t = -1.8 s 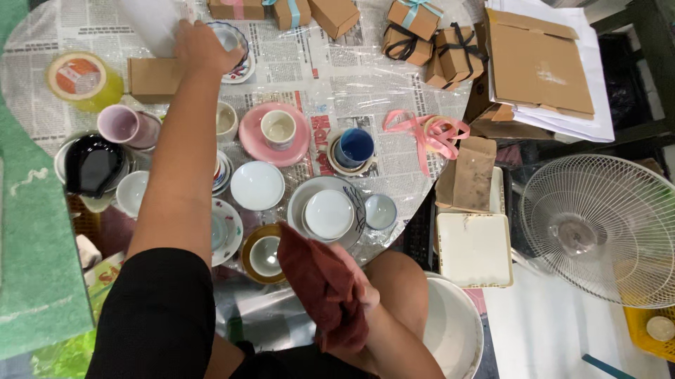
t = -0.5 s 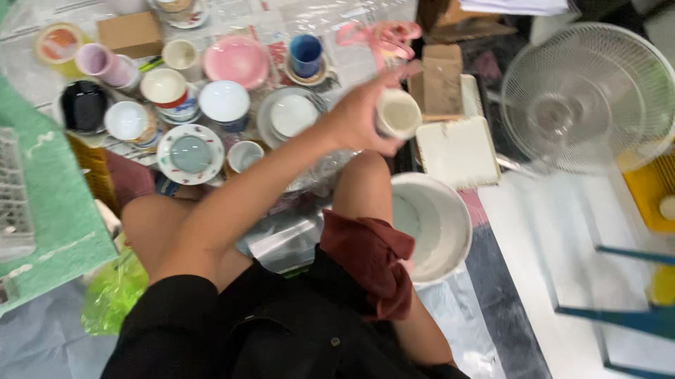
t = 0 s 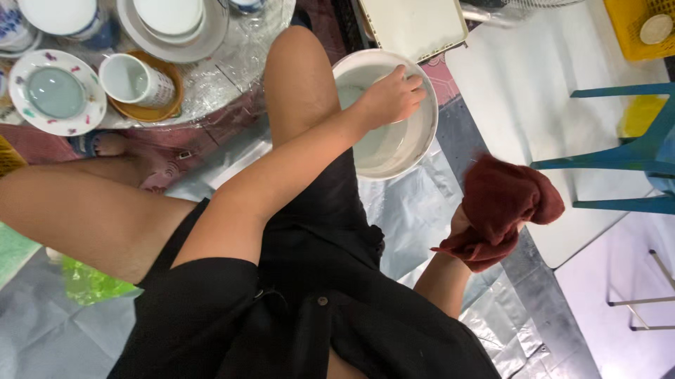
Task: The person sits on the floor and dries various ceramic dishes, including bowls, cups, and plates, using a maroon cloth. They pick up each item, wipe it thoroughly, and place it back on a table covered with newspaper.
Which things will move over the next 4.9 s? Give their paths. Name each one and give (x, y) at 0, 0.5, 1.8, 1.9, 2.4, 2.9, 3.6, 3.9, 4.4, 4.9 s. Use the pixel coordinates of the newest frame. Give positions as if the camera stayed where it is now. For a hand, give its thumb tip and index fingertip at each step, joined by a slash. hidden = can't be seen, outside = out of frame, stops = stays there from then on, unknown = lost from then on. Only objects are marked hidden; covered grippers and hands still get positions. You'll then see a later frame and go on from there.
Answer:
white ceramic cup with blue emblem: (412, 82) (370, 100) (80, 104) (84, 106) (71, 99) (60, 102) (16, 111) (49, 114) (55, 111) (32, 106)
maroon cloth: (502, 208) (416, 122) outside outside outside (1, 103) outside (4, 123) (58, 100) (47, 67)
left hand: (403, 106)/(398, 107) (370, 134)/(377, 81) outside outside/(12, 50) outside outside outside outside (17, 102)/outside outside
right hand: (498, 212)/(496, 193) (456, 98)/(437, 72) outside outside outside (30, 97)/outside (24, 124)/(0, 109) (38, 136)/outside (45, 87)/(52, 102) (40, 47)/(43, 69)

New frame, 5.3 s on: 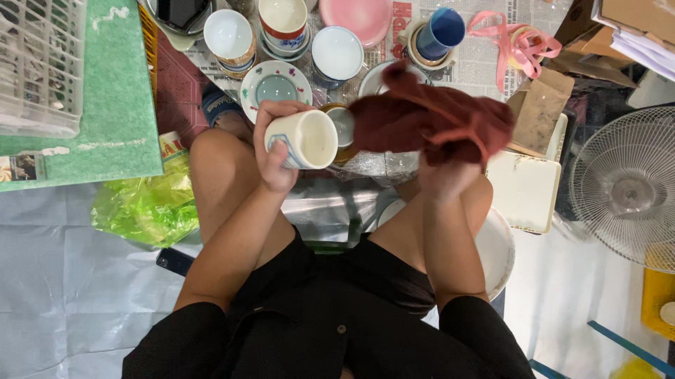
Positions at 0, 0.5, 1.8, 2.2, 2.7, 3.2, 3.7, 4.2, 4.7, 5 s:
white ceramic cup with blue emblem: (302, 140) (299, 149) (345, 119) (340, 146) (352, 147) (351, 173) (347, 163) (351, 163) (350, 155) (332, 136)
maroon cloth: (435, 119) (332, 150) (400, 104) (378, 120) (396, 161) (382, 170) (362, 118) (361, 127) (381, 189) (381, 172)
left hand: (279, 143)/(290, 111) (294, 146)/(318, 132) (328, 144)/(365, 91) (360, 187)/(333, 99) (369, 190)/(340, 115) (359, 205)/(357, 161) (326, 163)/(340, 130) (333, 174)/(341, 133) (359, 197)/(330, 117) (314, 172)/(308, 92)
right hand: (451, 124)/(448, 114) (349, 175)/(346, 162) (431, 127)/(405, 95) (369, 161)/(383, 131) (410, 199)/(405, 138) (376, 200)/(354, 132) (333, 195)/(363, 151) (336, 200)/(379, 145) (357, 196)/(364, 161) (361, 170)/(398, 128)

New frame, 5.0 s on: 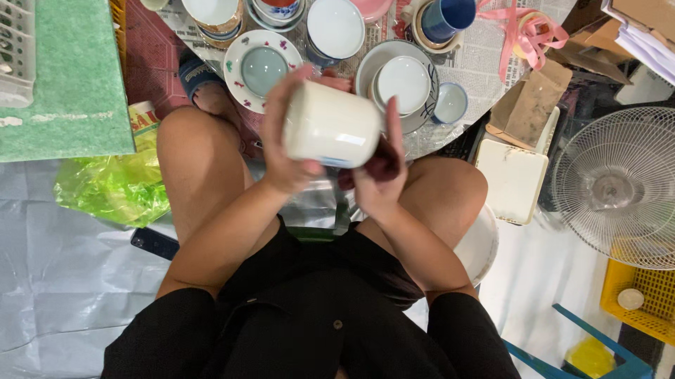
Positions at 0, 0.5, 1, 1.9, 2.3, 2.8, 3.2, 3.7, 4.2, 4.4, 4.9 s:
white ceramic cup with blue emblem: (331, 126) (343, 119) (265, 92) (310, 116) (329, 129) (337, 147) (330, 122) (312, 116) (334, 138) (344, 149) (343, 157)
maroon cloth: (379, 163) (360, 169) (389, 125) (434, 105) (340, 171) (375, 191) (368, 145) (346, 123) (346, 180) (375, 173) (361, 191)
left hand: (311, 167)/(305, 72) (336, 154)/(324, 79) (217, 78)/(292, 57) (271, 83)/(303, 83) (316, 103)/(324, 94) (334, 161)/(331, 121) (300, 95)/(324, 86) (289, 86)/(311, 83) (332, 130)/(330, 110) (344, 150)/(338, 116) (343, 124)/(338, 131)
right hand: (359, 161)/(399, 116) (353, 180)/(328, 176) (424, 123)/(396, 119) (474, 116)/(442, 101) (336, 180)/(332, 143) (357, 185)/(363, 135) (388, 149)/(383, 129) (343, 171)/(342, 132) (352, 185)/(337, 157) (381, 144)/(349, 134) (359, 186)/(357, 173)

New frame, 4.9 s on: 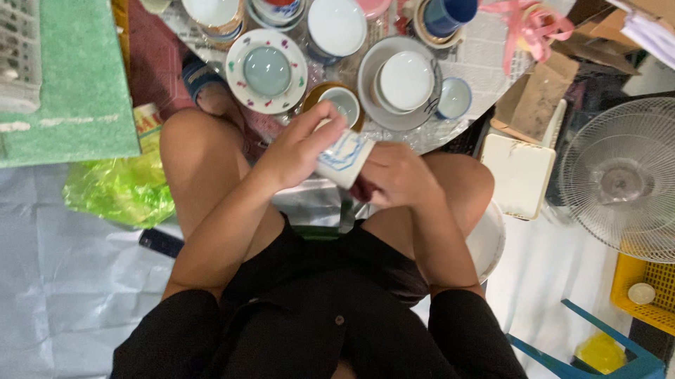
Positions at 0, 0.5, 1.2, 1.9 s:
white ceramic cup with blue emblem: (343, 155) (344, 164) (309, 123) (306, 129)
maroon cloth: (362, 188) (368, 197) (438, 121) (359, 131)
left hand: (342, 122)/(338, 128) (347, 170)/(337, 131) (308, 165)/(318, 72) (320, 156)/(310, 79)
right hand: (360, 183)/(358, 170) (374, 174)/(354, 156) (415, 149)/(454, 119) (339, 183)/(368, 158)

